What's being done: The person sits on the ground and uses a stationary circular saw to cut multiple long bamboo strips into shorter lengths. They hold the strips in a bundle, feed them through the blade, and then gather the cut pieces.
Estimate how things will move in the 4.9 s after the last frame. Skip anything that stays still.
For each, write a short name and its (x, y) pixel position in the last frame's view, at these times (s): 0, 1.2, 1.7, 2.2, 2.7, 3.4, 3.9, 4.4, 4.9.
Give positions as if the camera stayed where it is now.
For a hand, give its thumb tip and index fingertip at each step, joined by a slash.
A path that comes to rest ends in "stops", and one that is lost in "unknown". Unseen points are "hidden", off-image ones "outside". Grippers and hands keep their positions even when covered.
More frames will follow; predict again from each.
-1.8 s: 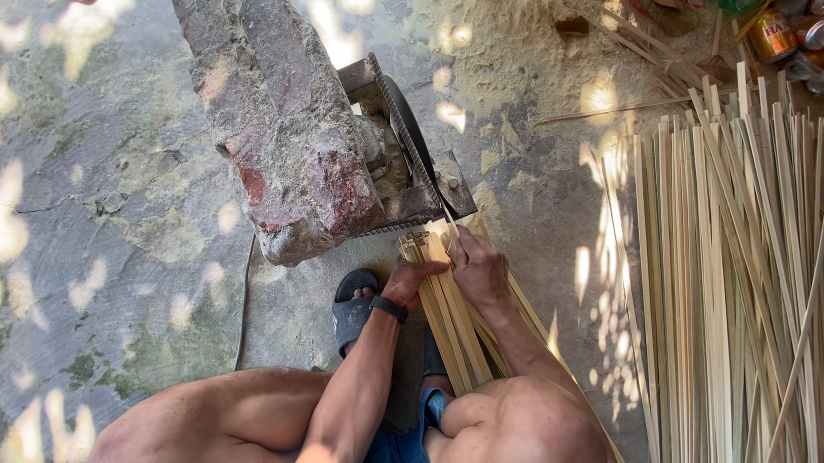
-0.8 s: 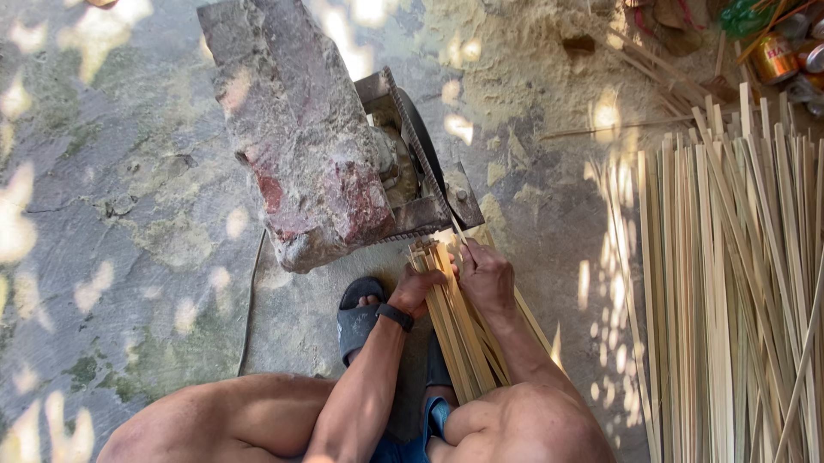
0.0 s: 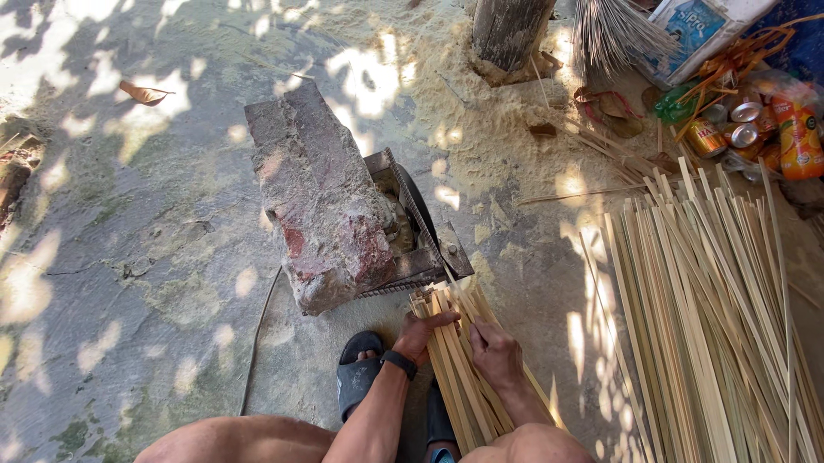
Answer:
right hand: (473, 327)/(474, 316) (474, 352)/(475, 341) (462, 301)/(462, 284) (471, 348)/(470, 334) (468, 311)/(468, 297) (479, 336)/(478, 321) (468, 315)/(468, 304) (471, 315)/(470, 297) (482, 350)/(497, 325)

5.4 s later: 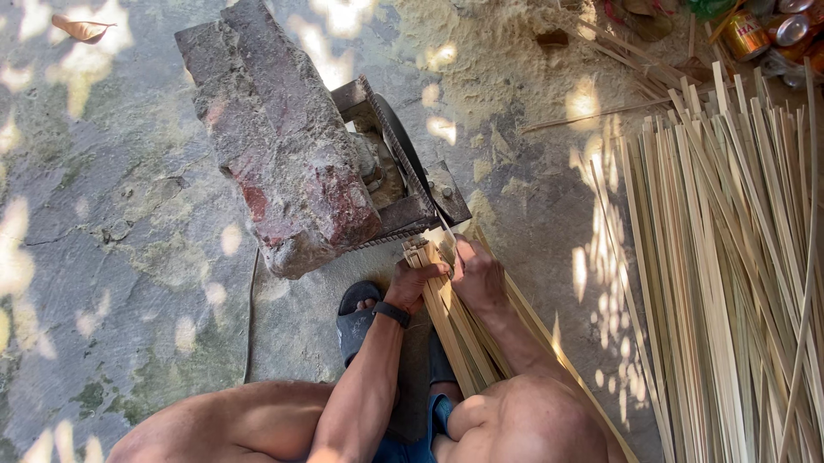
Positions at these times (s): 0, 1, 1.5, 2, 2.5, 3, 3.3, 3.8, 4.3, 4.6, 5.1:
right hand: (457, 254)/(455, 238) (467, 260)/(463, 248) (475, 303)/(482, 282) (456, 251)/(456, 236) (476, 294)/(474, 277) (463, 261)/(463, 247) (476, 302)/(474, 284) (467, 286)/(475, 267) (452, 239)/(451, 247) (478, 283)/(481, 271) (465, 262)/(464, 249)

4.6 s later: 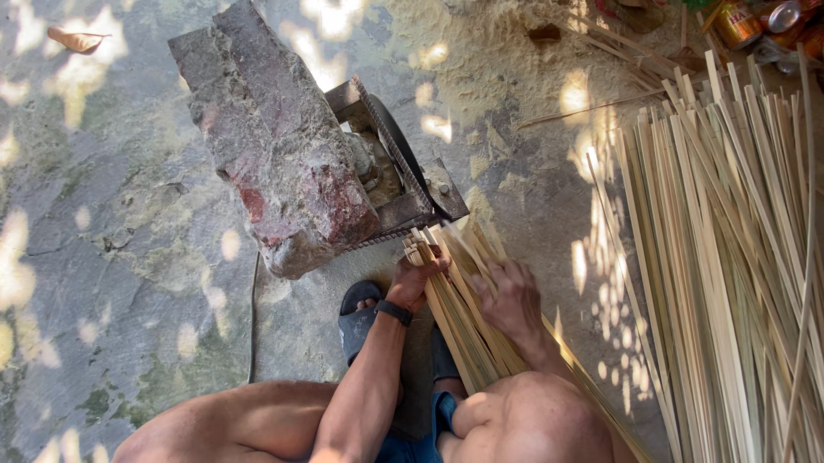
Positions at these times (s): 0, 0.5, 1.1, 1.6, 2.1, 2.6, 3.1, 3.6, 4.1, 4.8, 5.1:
right hand: (477, 277)/(480, 266) (463, 257)/(462, 245) (481, 292)/(484, 274) (465, 260)/(463, 245) (484, 295)/(488, 271) (461, 254)/(457, 231) (476, 295)/(477, 275) (458, 250)/(458, 230) (477, 290)/(477, 268) (481, 279)/(480, 261) (473, 296)/(470, 285)

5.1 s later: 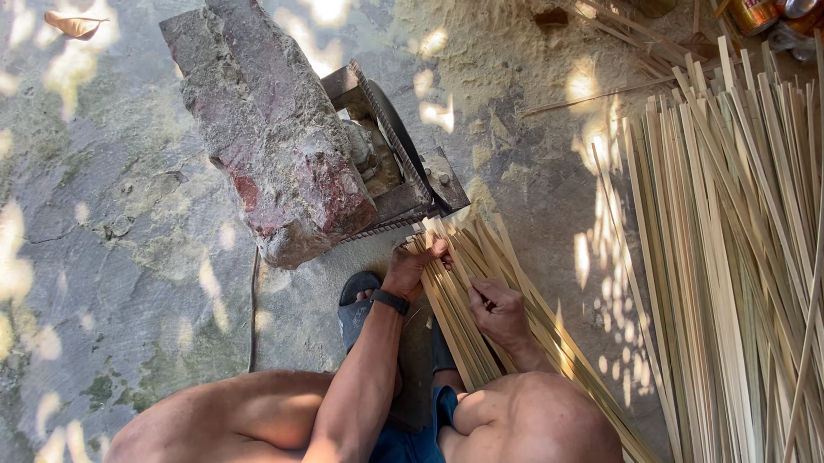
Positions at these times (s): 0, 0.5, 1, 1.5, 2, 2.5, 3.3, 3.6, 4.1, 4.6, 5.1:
left hand: (441, 244)/(444, 241) (429, 239)/(433, 233) (428, 241)/(429, 233) (432, 254)/(430, 242) (443, 253)/(435, 234) (433, 251)/(435, 240) stops
right hand: (471, 288)/(468, 277) (497, 274)/(493, 267) (451, 230)/(451, 222) (491, 282)/(482, 279) (459, 296)/(462, 280) (472, 280)/(475, 258) (472, 258)/(473, 268) (471, 283)/(471, 269) (462, 246)/(461, 231) (465, 282)/(468, 266) (449, 233)/(451, 222)

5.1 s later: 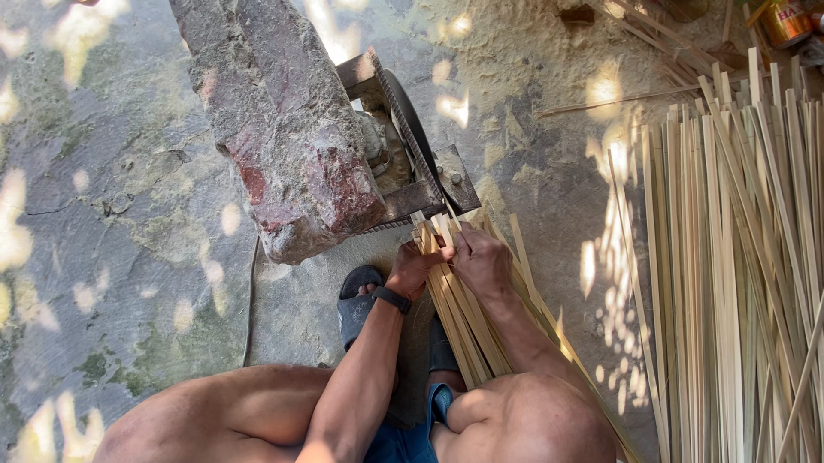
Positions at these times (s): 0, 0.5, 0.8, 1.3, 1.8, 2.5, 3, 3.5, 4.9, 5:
left hand: (450, 249)/(446, 242) (451, 247)/(451, 241) (443, 252)/(443, 242) (453, 259)/(454, 249) (448, 259)/(448, 245) (446, 265)/(447, 246) (454, 256)/(451, 246) (441, 253)/(443, 251) stops
right hand: (457, 235)/(459, 224) (475, 280)/(474, 265) (467, 247)/(467, 229) (482, 300)/(483, 285) (465, 241)/(465, 232) (472, 260)/(469, 237) (484, 302)/(492, 280) (461, 238)/(462, 223) (472, 293)/(474, 273) (475, 280)/(476, 265)

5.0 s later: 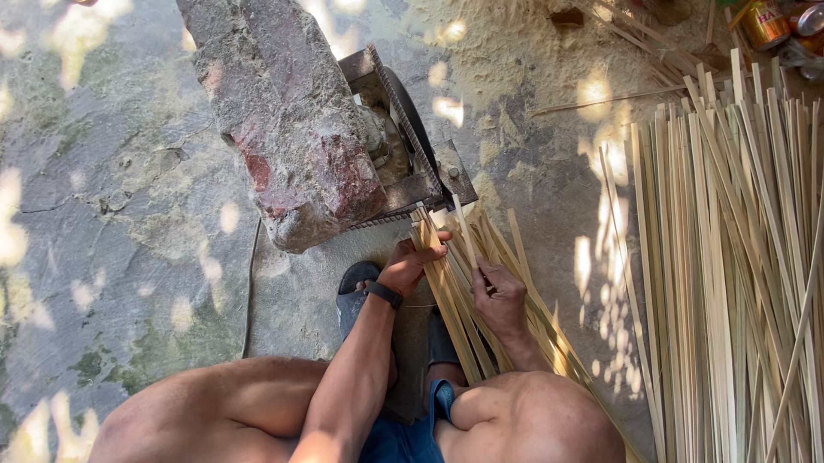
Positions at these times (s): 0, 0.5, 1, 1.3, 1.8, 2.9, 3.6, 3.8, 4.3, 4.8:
right hand: (473, 271)/(474, 256) (460, 232)/(460, 217) (476, 271)/(476, 260) (471, 249)/(471, 236) (473, 246)/(473, 239) (499, 290)/(502, 270) (467, 243)/(468, 226) (469, 246)/(468, 230) (479, 260)/(479, 245) (488, 285)/(491, 267)

